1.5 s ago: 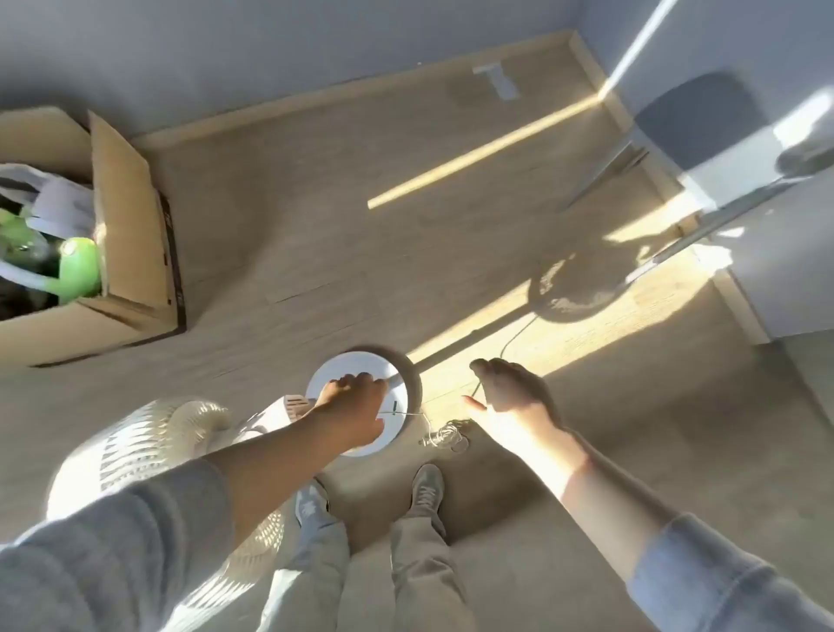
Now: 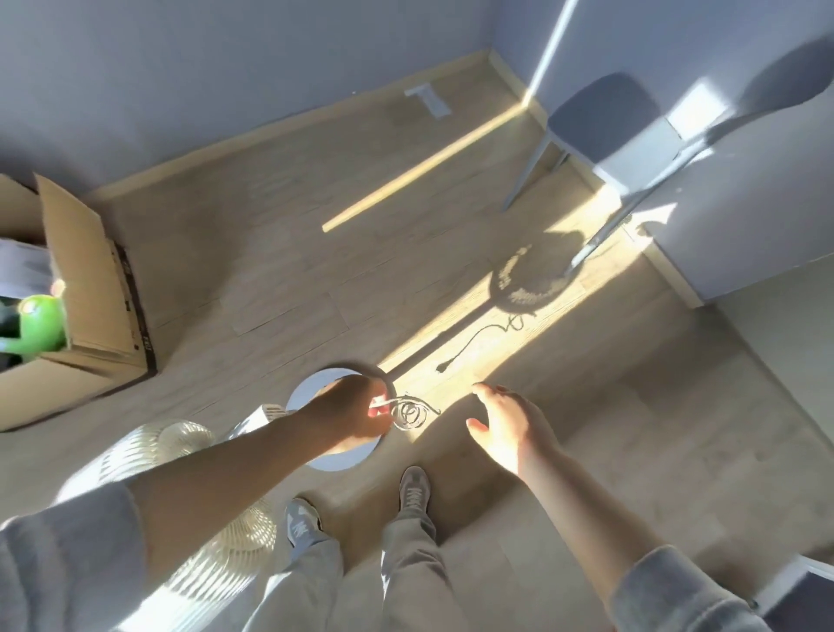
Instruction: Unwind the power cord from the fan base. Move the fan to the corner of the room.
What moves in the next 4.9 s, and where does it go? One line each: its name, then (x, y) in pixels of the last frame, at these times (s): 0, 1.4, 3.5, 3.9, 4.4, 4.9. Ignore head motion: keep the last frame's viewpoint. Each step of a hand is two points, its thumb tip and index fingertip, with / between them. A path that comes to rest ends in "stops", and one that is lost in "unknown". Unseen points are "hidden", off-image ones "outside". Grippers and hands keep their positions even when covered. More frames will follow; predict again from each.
white pedestal fan: (228, 508) (228, 508) (228, 508) (228, 508) (208, 485) (206, 476)
white power cord: (409, 412) (318, 362) (238, 395) (176, 440) (171, 436) (173, 420)
left hand: (391, 406)/(385, 399) (271, 339)/(273, 357) (105, 459)/(103, 491) (65, 541)/(39, 566) (85, 530)/(54, 546) (71, 512)/(43, 518)
right hand: (470, 412)/(472, 382) (319, 428)/(322, 419) (325, 377)/(296, 356) (278, 417)/(284, 430) (218, 446)/(250, 450) (224, 441)/(242, 447)

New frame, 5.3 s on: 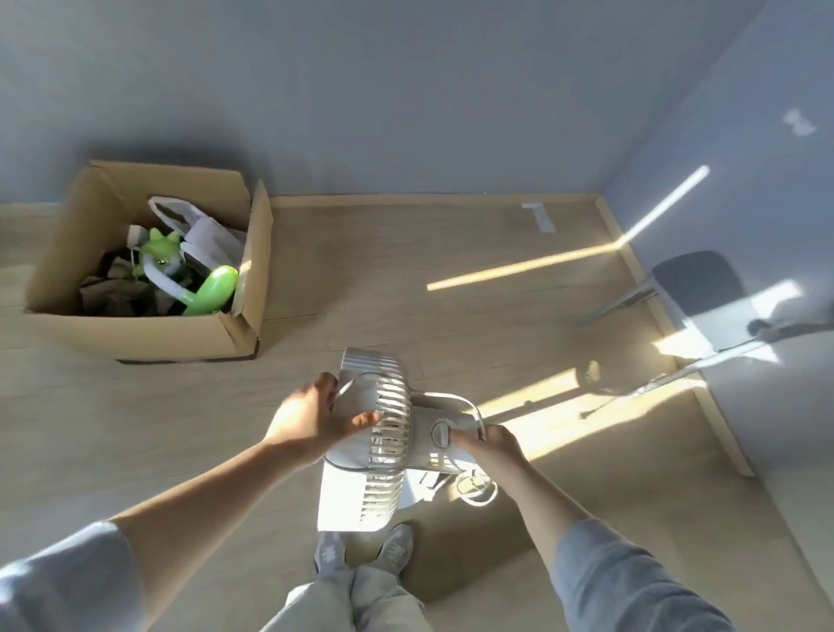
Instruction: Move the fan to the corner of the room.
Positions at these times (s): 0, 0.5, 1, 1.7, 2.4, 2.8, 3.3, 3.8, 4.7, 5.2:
white pedestal fan: (399, 440) (395, 392) (380, 306) (447, 204) (527, 141) (575, 136) (617, 122) (656, 111) (663, 115) (663, 117)
white power cord: (455, 397) (461, 361) (407, 320) (490, 192) (566, 116) (624, 113) (668, 93) (714, 85) (725, 89) (728, 90)
left hand: (382, 413)/(336, 405) (372, 337)/(347, 321) (354, 217)/(333, 212) (451, 108)/(431, 109) (550, 46)/(531, 49) (610, 46)/(586, 50) (655, 39)/(633, 46) (701, 29)/(674, 41) (703, 46)/(676, 57) (694, 60)/(677, 59)
right hand: (447, 433)/(473, 443) (438, 397)/(448, 414) (407, 289)/(422, 317) (483, 180)/(495, 198) (562, 111)/(565, 144) (614, 112)/(616, 135) (655, 99)/(660, 110) (698, 89)/(701, 102) (702, 97)/(713, 98) (705, 96)/(717, 93)

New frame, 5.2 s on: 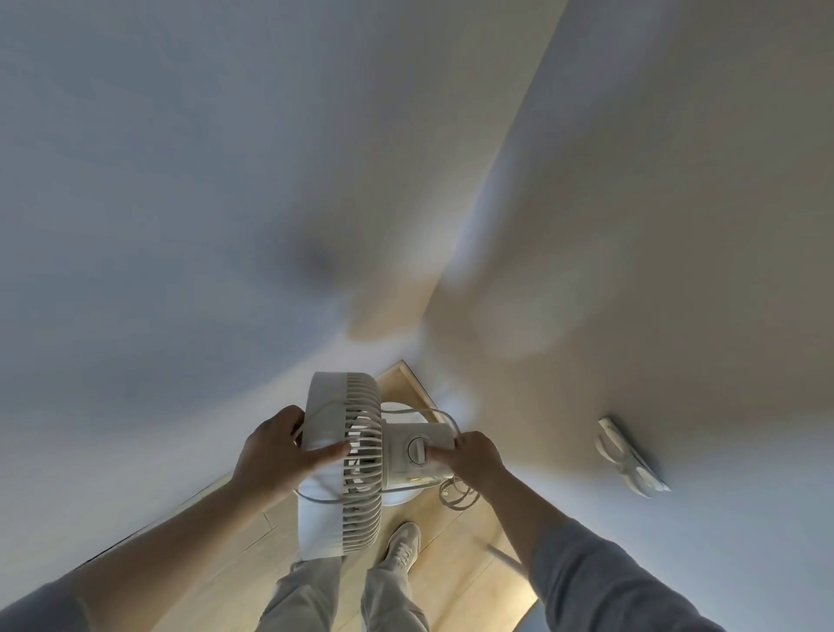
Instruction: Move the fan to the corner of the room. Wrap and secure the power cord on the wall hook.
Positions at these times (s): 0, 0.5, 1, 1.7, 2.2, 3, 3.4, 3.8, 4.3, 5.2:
white pedestal fan: (375, 459) (369, 438) (369, 436) (384, 430) stops
white power cord: (455, 491) (447, 454) (447, 448) (446, 404) (500, 469) (477, 489) (523, 536) (534, 547) (519, 576) (467, 536)
left hand: (349, 444)/(312, 438) (340, 418)/(303, 412) (339, 415)/(300, 411) (388, 419)/(371, 422) (455, 479)/(458, 489) (430, 519)/(437, 513) (482, 582)/(489, 573) (482, 583)/(466, 588) (485, 583)/(472, 568) (429, 566)/(423, 556)
right hand: (425, 453)/(442, 460) (414, 422)/(435, 429) (413, 413)/(433, 425) (483, 437)/(481, 432) (534, 477)/(542, 494) (501, 479)/(496, 489) (542, 512)/(545, 525) (566, 523)/(558, 527) (544, 507)/(537, 519) (485, 473)/(489, 487)

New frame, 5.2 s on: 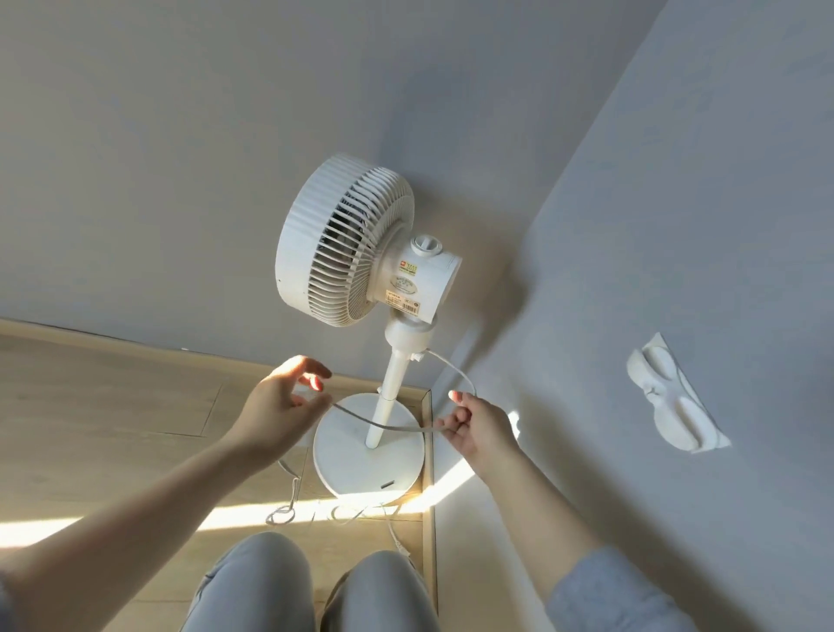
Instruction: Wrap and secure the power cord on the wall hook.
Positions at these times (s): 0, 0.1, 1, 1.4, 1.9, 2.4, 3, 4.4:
white power cord: (391, 427) (403, 430) (471, 456) (495, 468) (587, 472) (609, 462) (612, 471) (576, 559)
left hand: (329, 394)/(332, 377) (342, 412)/(348, 406) (386, 472)/(400, 505) (432, 461)/(444, 488) (459, 488)/(458, 513) (503, 471)/(513, 489) (498, 474)/(508, 494) (460, 528)/(465, 541)
right hand: (457, 399)/(453, 404) (480, 384)/(470, 386) (544, 386)/(532, 367) (558, 426)/(538, 414) (699, 343)/(689, 369) (743, 358)/(738, 378) (721, 374)/(728, 390) (681, 482)/(685, 493)

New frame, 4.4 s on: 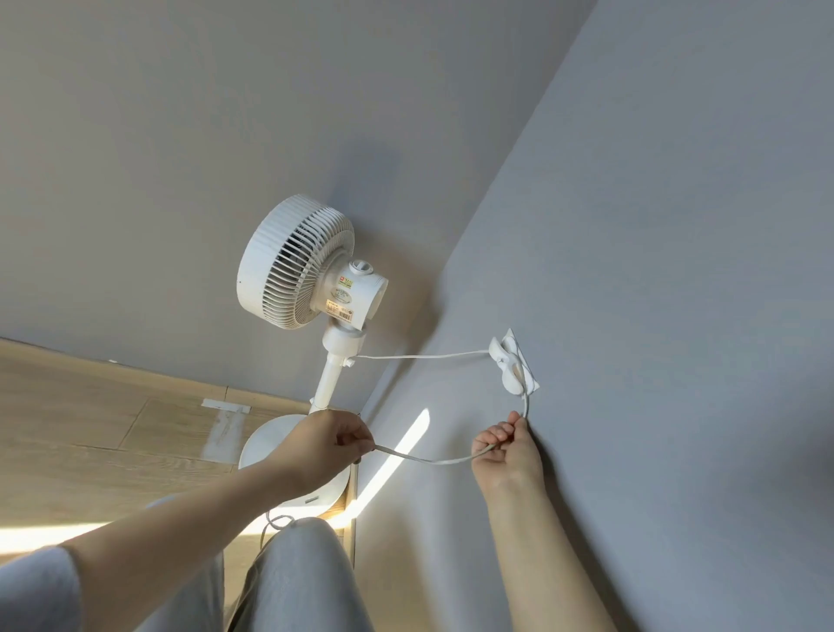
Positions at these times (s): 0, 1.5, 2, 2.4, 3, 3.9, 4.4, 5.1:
white power cord: (443, 461) (384, 409) (398, 377) (418, 352) (426, 347) (438, 401) (440, 467) (401, 431)
left hand: (366, 439)/(369, 449) (330, 414)/(332, 423) (340, 408)/(345, 425) (341, 409)/(349, 420) (354, 398)/(366, 410) (319, 419)/(331, 431) (345, 441)/(340, 464) (313, 433)/(311, 448)
right hand: (514, 417)/(511, 416) (429, 403)/(424, 409) (443, 352)/(440, 358) (473, 323)/(469, 330) (506, 299)/(497, 308) (531, 382)/(530, 390) (522, 436)/(518, 444) (454, 408)/(456, 402)

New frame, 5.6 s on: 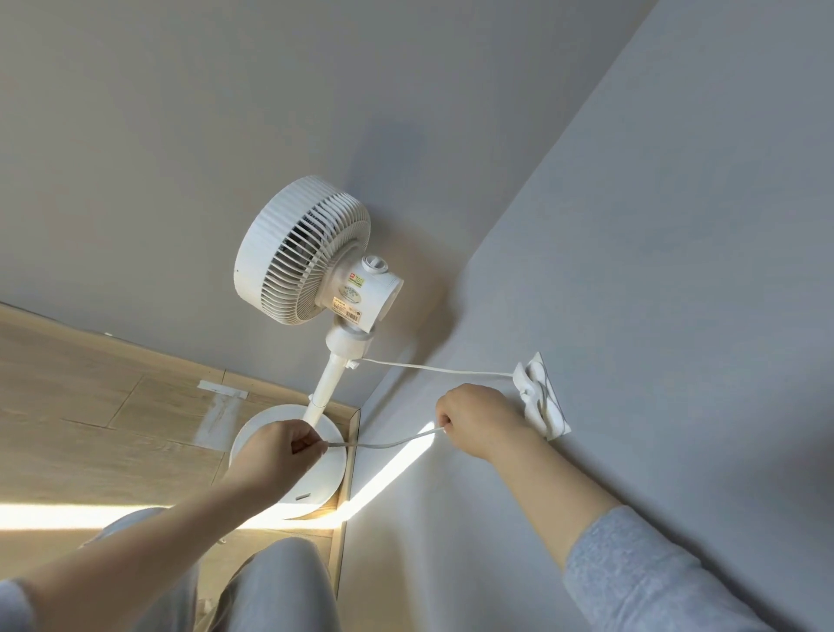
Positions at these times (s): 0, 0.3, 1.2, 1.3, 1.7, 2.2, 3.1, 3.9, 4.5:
white power cord: (391, 444) (404, 415) (452, 368) (454, 367) (460, 370) (450, 418) (438, 464) (408, 434) (386, 417)
left hand: (325, 442)/(320, 457) (333, 443)/(333, 459) (364, 418)/(370, 431) (366, 416)/(372, 430) (369, 418)/(374, 437) (337, 452)/(345, 473) (330, 485)/(330, 504) (324, 450)/(328, 469) (330, 425)/(333, 438)
right hand: (462, 419)/(449, 424) (467, 382)/(458, 387) (526, 325)/(510, 335) (533, 322)/(518, 330) (568, 333)/(554, 334) (580, 398)/(568, 410) (562, 465)/(539, 456) (478, 429)/(478, 431) (445, 407)/(434, 417)

